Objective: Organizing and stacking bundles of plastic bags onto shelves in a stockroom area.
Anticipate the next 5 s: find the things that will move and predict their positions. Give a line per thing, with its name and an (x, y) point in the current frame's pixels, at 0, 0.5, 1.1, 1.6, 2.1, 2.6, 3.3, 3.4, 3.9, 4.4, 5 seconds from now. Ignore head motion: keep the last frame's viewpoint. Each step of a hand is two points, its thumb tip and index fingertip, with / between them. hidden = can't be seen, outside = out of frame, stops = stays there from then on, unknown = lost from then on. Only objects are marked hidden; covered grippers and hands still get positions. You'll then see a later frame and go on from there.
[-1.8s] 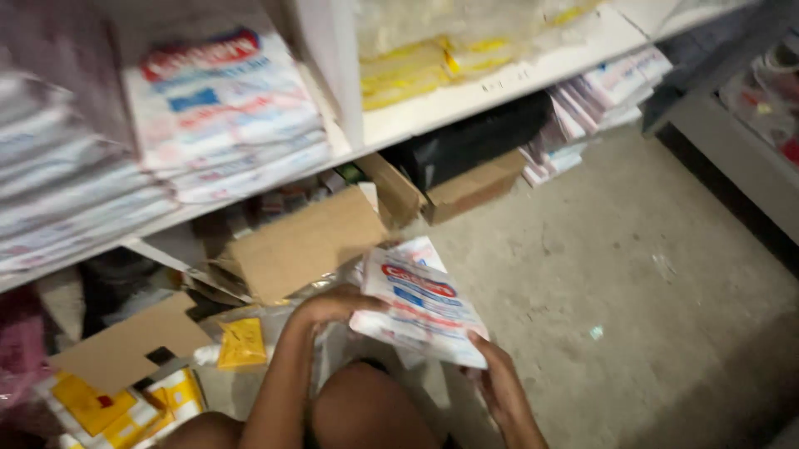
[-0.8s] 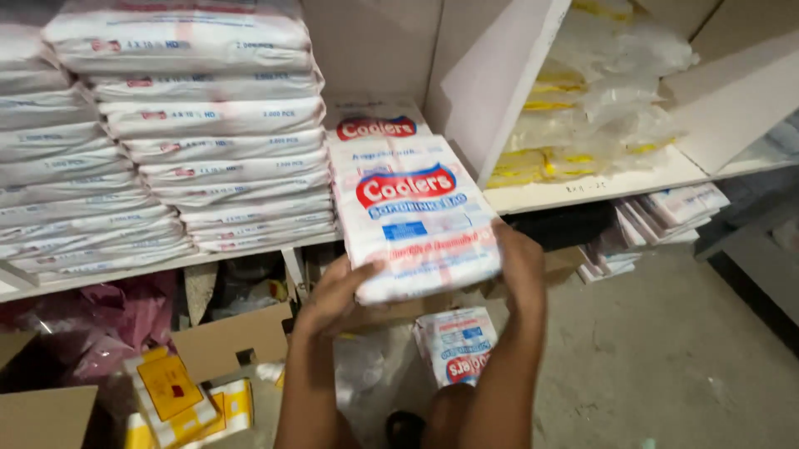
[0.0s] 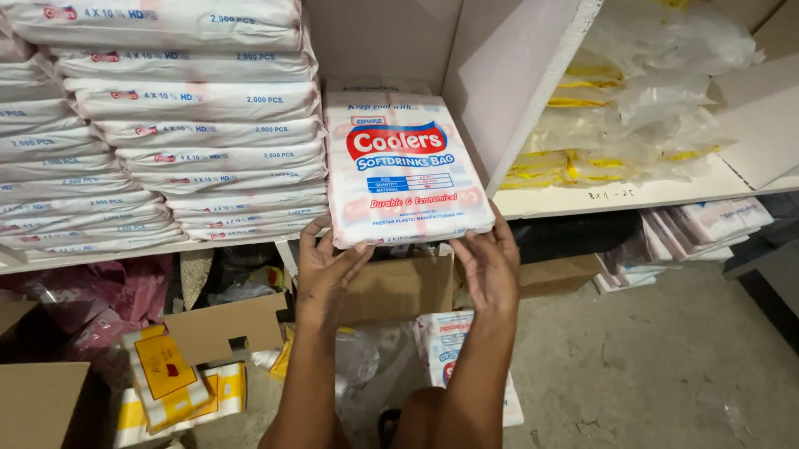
white Coolers bag bundle: (406, 168) (402, 155) (398, 136) (394, 125) (400, 132) stops
white Coolers bag bundle: (452, 358) (452, 358) (452, 358) (452, 358) (452, 358) (452, 358) (452, 358) (452, 358) (452, 358) (452, 358) (504, 290)
left hand: (363, 246)/(331, 219) (364, 242)/(352, 244) (373, 247)/(350, 211) (384, 240)/(349, 192) (355, 230)/(354, 199) (284, 224)/(348, 195) (394, 224)/(366, 197) (400, 225)/(367, 196) (462, 316)/(461, 300) (438, 412)/(430, 398) (447, 412)/(442, 417)
right hand: (472, 233)/(482, 203) (471, 221)/(485, 218) (486, 212)/(475, 197) (485, 204)/(468, 180) (475, 208)/(467, 190) (502, 199)/(470, 183) (469, 203)/(466, 187) (465, 203)/(467, 185) (484, 312)/(478, 314) (516, 425)/(528, 420) (526, 435)/(531, 427)

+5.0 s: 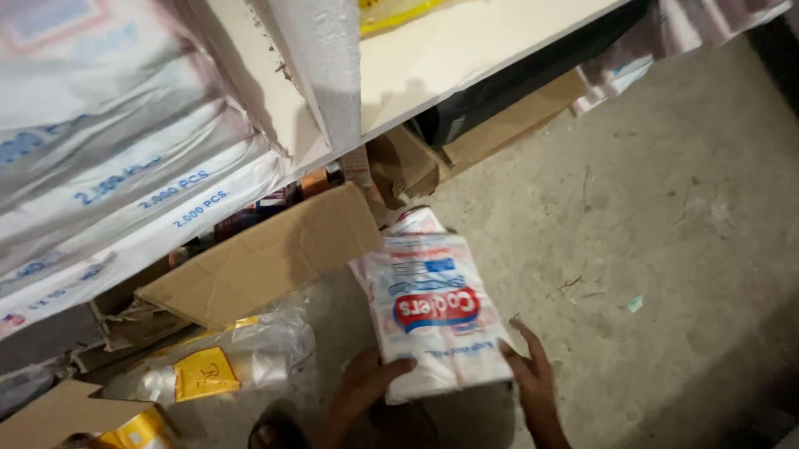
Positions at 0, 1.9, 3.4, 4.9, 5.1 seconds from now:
white Coolers bag bundle: (433, 312) outside outside (59, 45) (59, 45)
left hand: (409, 364)/(406, 359) (371, 444)/(355, 373) unknown
right hand: (507, 351)/(511, 332) (511, 417)/(522, 380) unknown

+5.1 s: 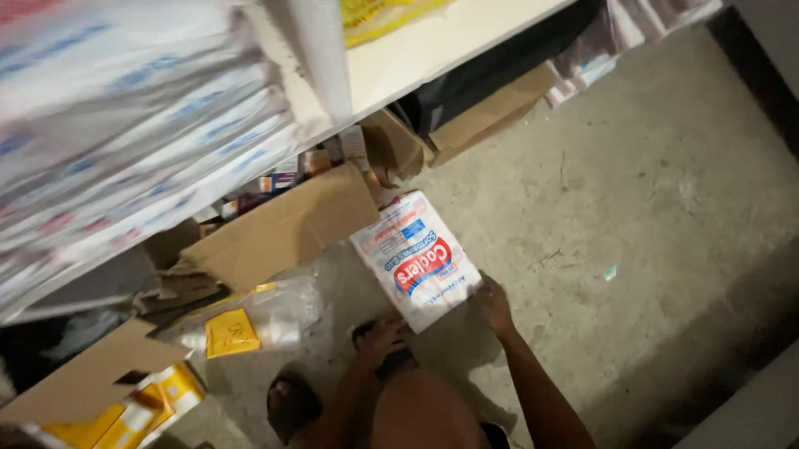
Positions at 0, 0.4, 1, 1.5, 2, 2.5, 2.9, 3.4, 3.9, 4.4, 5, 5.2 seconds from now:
white Coolers bag bundle: (416, 261) (417, 263) (427, 248) (444, 291) (460, 296) (488, 319) (558, 267) (185, 253) (44, 281) outside outside outside
left hand: (404, 321)/(403, 316) (418, 332)/(414, 327) (428, 330)/(434, 332) (409, 329)/(414, 300) (402, 287)/(409, 276) (401, 286)/(405, 270) (377, 327)/(381, 292) (5, 407)/(70, 329) outside (68, 329)/outside (138, 256)/outside (141, 250)/outside
right hand: (474, 287)/(478, 270) (470, 284)/(478, 282) (453, 287)/(472, 270) (465, 342)/(440, 307) (487, 323)/(512, 291) (511, 351)/(525, 331) (557, 302)/(565, 287) (379, 261)/(365, 219) (295, 435)/(305, 264) (96, 150)/(106, 3) (65, 43)/outside (59, 35)/outside

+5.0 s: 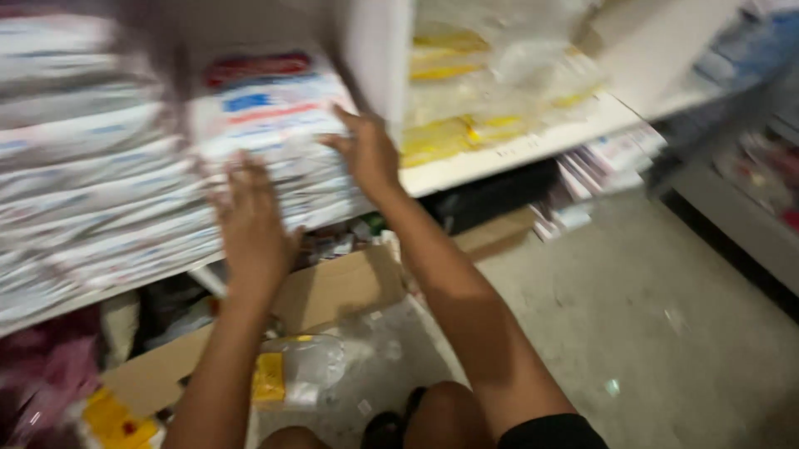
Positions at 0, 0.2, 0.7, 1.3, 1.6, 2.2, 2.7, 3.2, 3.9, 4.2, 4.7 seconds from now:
white Coolers bag bundle: (624, 150) (624, 150) (624, 150) (624, 150) (624, 150) (633, 144) (639, 188) (589, 270) (521, 351) (497, 375) (420, 373)
left hand: (301, 229)/(251, 159) (314, 216)/(260, 166) (449, 210)/(413, 197) (490, 232)/(487, 218) (523, 237)/(521, 231) (606, 168)/(594, 180) (626, 227)/(600, 216) (597, 274)/(576, 257) (471, 354)/(445, 349) (472, 429)/(458, 433) (383, 409)/(361, 425)
right hand: (319, 141)/(335, 107) (319, 139)/(330, 101) (501, 191)/(506, 179) (640, 197)/(633, 194) (658, 169)/(643, 170) (671, 132)/(662, 138) (656, 213)/(640, 210) (584, 276)/(565, 278) (530, 357)/(514, 347) (510, 362)/(495, 356) (451, 380)/(433, 370)

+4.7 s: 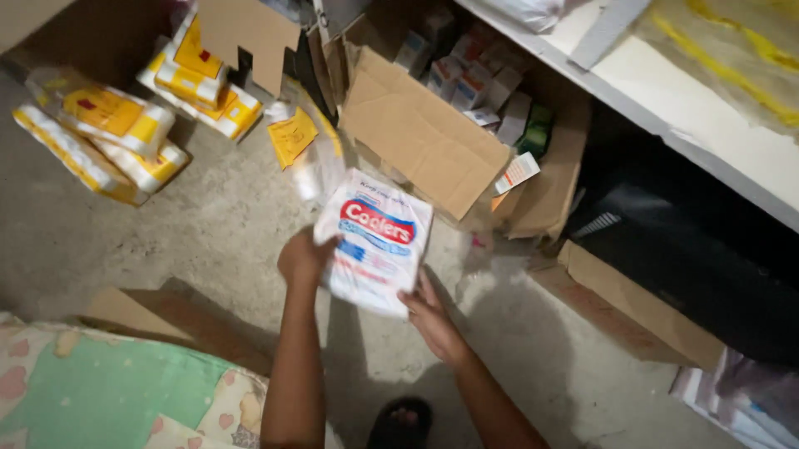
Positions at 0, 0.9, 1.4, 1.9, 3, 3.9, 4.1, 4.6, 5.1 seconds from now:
clear plastic pack with yellow label: (302, 147) (360, 213) (631, 327) outside outside outside stops
white Coolers bag bundle: outside outside outside outside outside outside outside outside (554, 417)
left hand: (339, 241)/(317, 230) (358, 230)/(347, 193) (552, 341)/(545, 335) outside outside outside outside (598, 414)/(599, 392) (479, 286)/(497, 289)
right hand: (402, 298)/(406, 278) (511, 315)/(494, 307) unknown

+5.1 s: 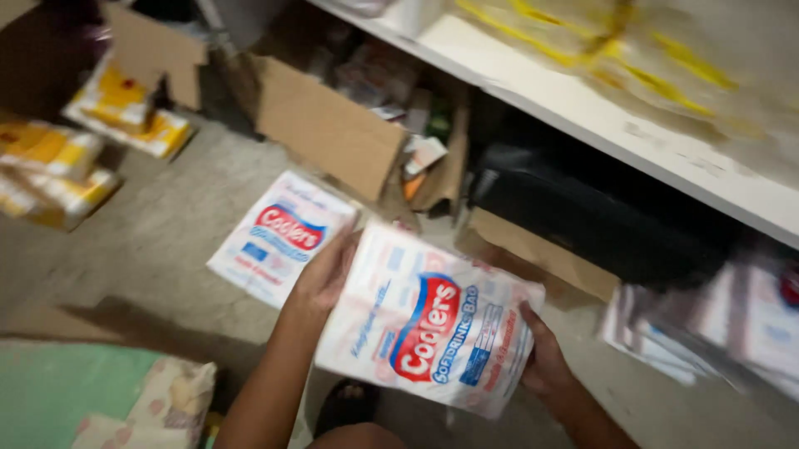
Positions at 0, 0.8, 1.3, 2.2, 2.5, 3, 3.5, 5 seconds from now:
white Coolers bag bundle: (431, 324) (319, 268) (286, 238) (366, 221) stops
white Coolers bag bundle: (774, 312) (774, 312) (774, 312) (774, 312) (774, 312) (780, 328) (754, 326) (387, 355)
left hand: (368, 235)/(392, 242) (234, 275)/(278, 244) (258, 220)/(258, 216) (429, 284)/(434, 256) (682, 375)/(671, 341) (722, 343)/(690, 315) (685, 330)/(659, 314) (318, 308)/(339, 320)
right hand: (520, 302)/(487, 303) (443, 271)/(421, 272) (341, 326)/(342, 322) (517, 346)/(514, 344) outside outside outside/(786, 419) (492, 313)/(453, 317)

